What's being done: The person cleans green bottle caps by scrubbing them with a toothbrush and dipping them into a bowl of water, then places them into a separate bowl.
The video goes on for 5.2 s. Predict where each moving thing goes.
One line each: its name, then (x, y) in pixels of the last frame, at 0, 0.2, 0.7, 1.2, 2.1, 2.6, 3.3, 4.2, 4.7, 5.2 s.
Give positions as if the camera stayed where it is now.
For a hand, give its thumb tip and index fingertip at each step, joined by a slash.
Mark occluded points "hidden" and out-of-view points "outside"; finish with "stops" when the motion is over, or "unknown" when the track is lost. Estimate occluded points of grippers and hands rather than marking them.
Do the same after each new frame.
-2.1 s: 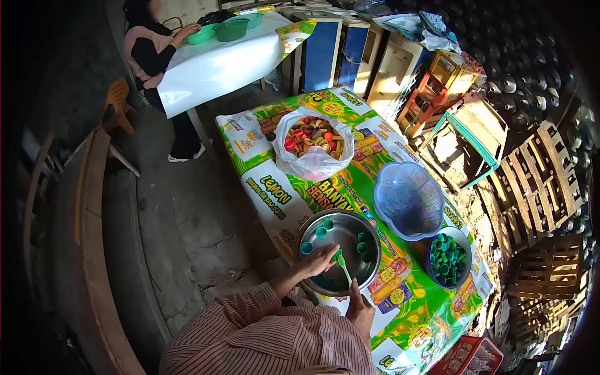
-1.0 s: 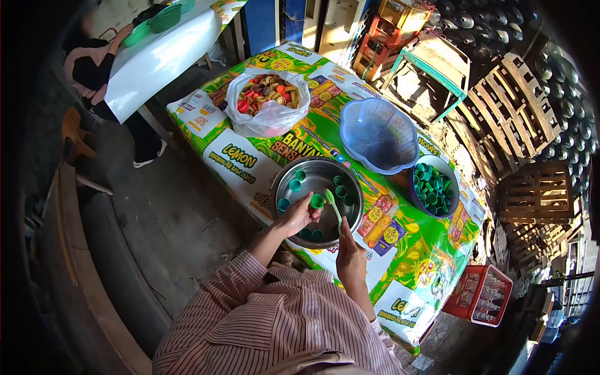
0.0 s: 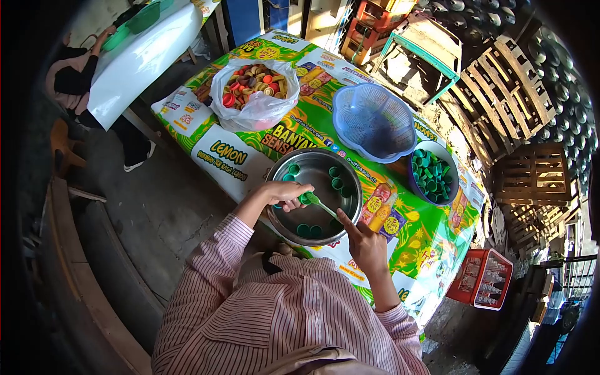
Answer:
green and white toothbrush: (323, 207) (323, 210) (335, 199) (330, 199) (337, 203) (346, 202) (362, 191) (343, 195) (343, 195) (338, 198)
green bottle cap: (305, 198) (308, 196) (316, 184) (312, 187) (312, 191) (322, 177) (335, 202) (329, 182) stops
left hand: (315, 188)/(306, 205) (319, 187)/(309, 203) (309, 173)/(323, 186) (304, 178)/(317, 181) (311, 197)/(313, 184) (317, 185)/(321, 169) (328, 204)/(337, 172) (326, 196)/(324, 172) (329, 191)/(321, 175) (330, 192)/(322, 175)
right hand: (350, 231)/(340, 210) (354, 232)/(341, 210) (343, 235)/(346, 212) (346, 230)/(344, 206) (345, 233)/(348, 211) (356, 233)/(362, 212) (334, 215)/(351, 187) (349, 237)/(358, 207) (346, 242)/(355, 209) (344, 242)/(354, 209)

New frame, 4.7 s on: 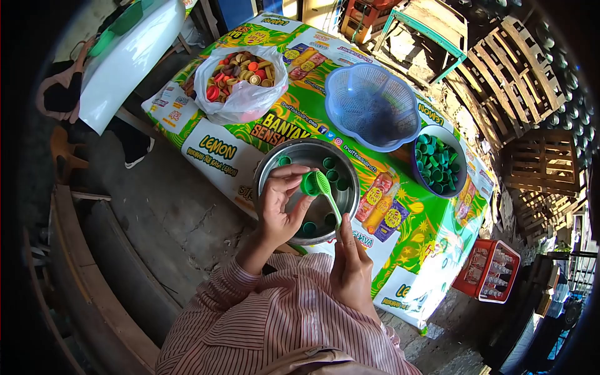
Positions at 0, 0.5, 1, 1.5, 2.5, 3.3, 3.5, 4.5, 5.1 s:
green and white toothbrush: (331, 198) (325, 201) (328, 207) (358, 206) (322, 197) (371, 200) (370, 199) (364, 200) (391, 198)
green bottle cap: (311, 184) (311, 184) (305, 183) (305, 184) (307, 180) (314, 191) (313, 189) (314, 178) (329, 202)
left hand: (313, 195)/(302, 179) (314, 196)/(302, 179) (311, 198)/(294, 177) (311, 200)/(290, 178) (309, 189)/(295, 186) (311, 194)/(316, 184) (310, 194)/(318, 182) (309, 188)/(319, 175) (316, 204)/(323, 156)
right hand: (335, 248)/(343, 215) (333, 249)/(342, 216) (332, 252)/(342, 219) (354, 245)/(366, 216) (328, 248)/(336, 212) (368, 240)/(377, 212) (367, 239)/(377, 212) (370, 237)/(376, 211) (334, 233)/(356, 197)

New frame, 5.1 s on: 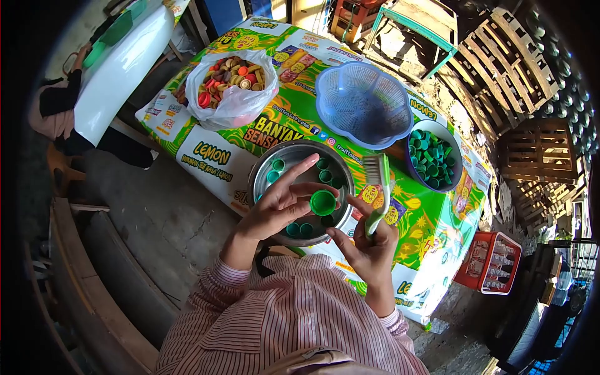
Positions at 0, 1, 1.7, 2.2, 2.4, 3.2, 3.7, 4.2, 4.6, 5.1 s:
green and white toothbrush: (384, 195) (449, 149) (371, 223) (376, 231) (369, 228) (354, 217) (314, 210) (313, 211) (335, 202) (333, 202)
teal bottle cap: (260, 199) (260, 199) (267, 200) (303, 201) (303, 203) (300, 198) (299, 201) (302, 199) (305, 196) (303, 201)
left hand: (309, 204)/(314, 156) (273, 209)/(270, 186) (266, 209)/(263, 191) (299, 210)/(308, 193) (299, 211)/(304, 186) (301, 209)/(304, 177) (302, 210)/(286, 159) (304, 209)/(279, 155) (302, 208)/(303, 191) (295, 203)/(297, 201)
right hand: (328, 233)/(349, 196) (430, 166)/(446, 155) (355, 239)/(363, 223) (358, 245)/(366, 230) (354, 246)/(361, 232) (343, 242)/(351, 227) (335, 241)/(330, 219) (331, 241)/(326, 218) (341, 237)/(346, 214) (340, 240)/(342, 214)

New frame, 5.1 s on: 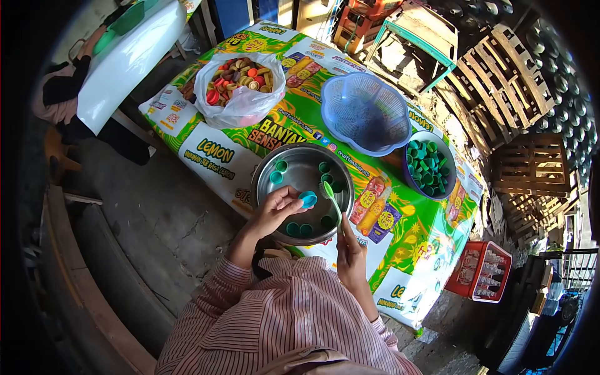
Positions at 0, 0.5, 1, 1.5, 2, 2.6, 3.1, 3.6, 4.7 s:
green and white toothbrush: (336, 202) (318, 205) (321, 203) (315, 203) (314, 203) (333, 200) (325, 196) (319, 200) (321, 201)
teal bottle cap: (307, 200) (302, 192) (302, 191) (301, 190) (305, 185) (301, 185) (308, 183) (309, 184) (303, 188)
left hand: (299, 202)/(301, 200) (297, 198)/(304, 183) (296, 191)/(302, 184) (286, 180)/(310, 183) (293, 181)/(306, 175) (285, 179)/(308, 176) (301, 190)/(305, 170) (305, 198)/(301, 173) (286, 180)/(312, 180)
right hand: (341, 240)/(344, 214) (330, 239)/(330, 213) (334, 236)/(334, 212) (329, 242)/(329, 213) (326, 244)/(328, 215) (344, 239)/(349, 211) (328, 239)/(336, 211) (329, 243)/(336, 214) (328, 245)/(333, 216)

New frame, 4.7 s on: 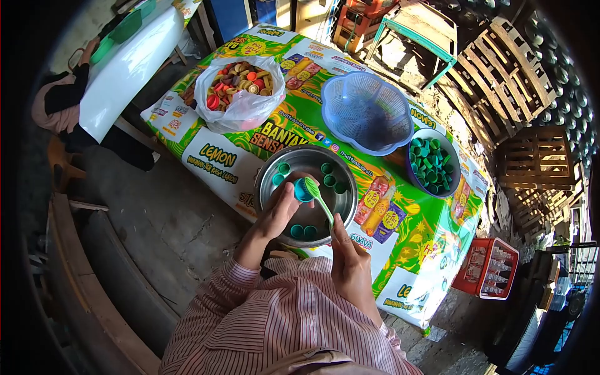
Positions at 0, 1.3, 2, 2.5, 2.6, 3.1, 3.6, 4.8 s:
green and white toothbrush: (322, 203) (335, 218) (349, 206) (338, 202) (340, 204) (353, 204) (371, 196) (418, 208)
teal bottle cap: (304, 190) (312, 197) (309, 178) (296, 195) (303, 194) (310, 191) (324, 203) hidden
left hand: (287, 183)/(313, 183) (331, 188)/(297, 204) (310, 192)/(308, 174) (292, 198)/(296, 183) (299, 199)/(303, 183) (308, 202)/(312, 183) (313, 206)/(330, 188) (275, 187)/(275, 167)
right hand: (331, 247)/(335, 217) (371, 246)/(354, 220) (356, 240)/(362, 218) (352, 233)/(351, 211) (351, 235)/(352, 213) (361, 235)/(365, 213) (329, 222)/(347, 193) (388, 224)/(408, 210)

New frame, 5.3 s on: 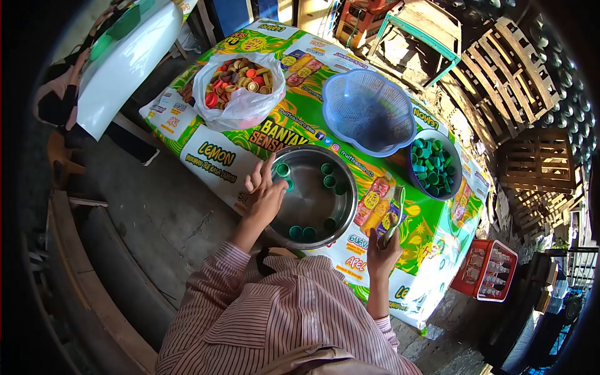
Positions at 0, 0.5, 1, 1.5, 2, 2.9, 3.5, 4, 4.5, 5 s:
green and white toothbrush: (399, 216) (394, 219) (392, 218) (319, 216) (321, 218) (331, 213) (332, 213) (319, 216) (335, 215) (329, 206)
green bottle cap: (287, 184) (307, 201) (307, 202) (309, 203) (312, 208) (310, 207) (309, 208) (310, 207) (309, 206) (304, 204)
left hand: (284, 191)/(284, 188) (304, 209)/(310, 195) (307, 210)/(313, 193) (312, 211)/(291, 154) (311, 214)/(284, 155) (309, 215)/(280, 156) (311, 215)/(280, 154) (311, 214)/(279, 153) (310, 213)/(278, 153) (306, 210)/(283, 153)
right hand: (374, 231)/(392, 214) (371, 234)/(387, 218) (369, 234)/(382, 220) (333, 244)/(331, 221) (334, 245)/(335, 223) (341, 246)/(343, 223) (346, 245)/(346, 221) (337, 247)/(335, 223) (349, 243)/(348, 221) (343, 236)/(343, 213)

